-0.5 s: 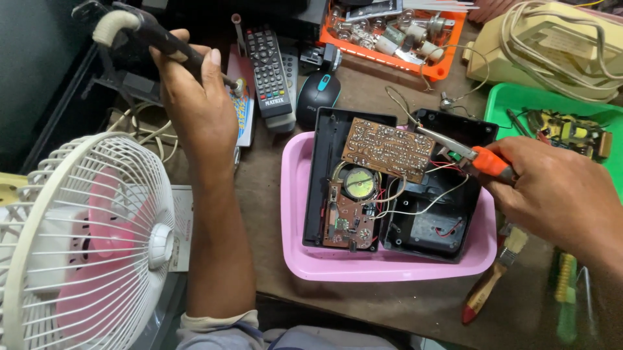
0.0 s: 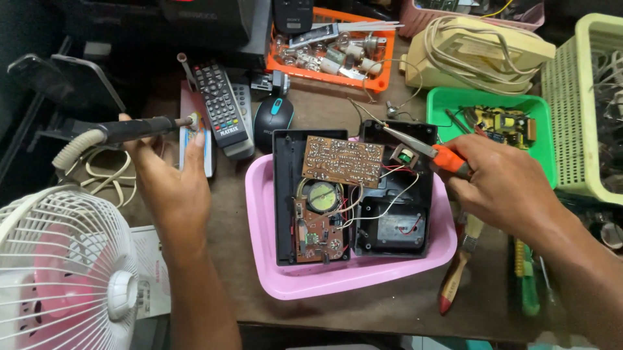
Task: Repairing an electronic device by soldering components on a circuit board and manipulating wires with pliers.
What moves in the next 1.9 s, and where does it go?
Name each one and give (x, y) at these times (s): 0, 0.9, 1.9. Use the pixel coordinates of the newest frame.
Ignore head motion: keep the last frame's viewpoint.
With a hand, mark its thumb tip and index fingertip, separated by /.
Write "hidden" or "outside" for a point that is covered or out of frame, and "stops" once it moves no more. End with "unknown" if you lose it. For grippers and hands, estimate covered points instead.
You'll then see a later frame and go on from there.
orange-handled long-nose pliers: (438, 156) (430, 177) (459, 75)
left hand: (199, 136)/(124, 117) (341, 147)/(359, 133) (317, 89)/(322, 83)
right hand: (452, 173)/(448, 167) (446, 196)/(431, 178) (447, 91)/(458, 86)

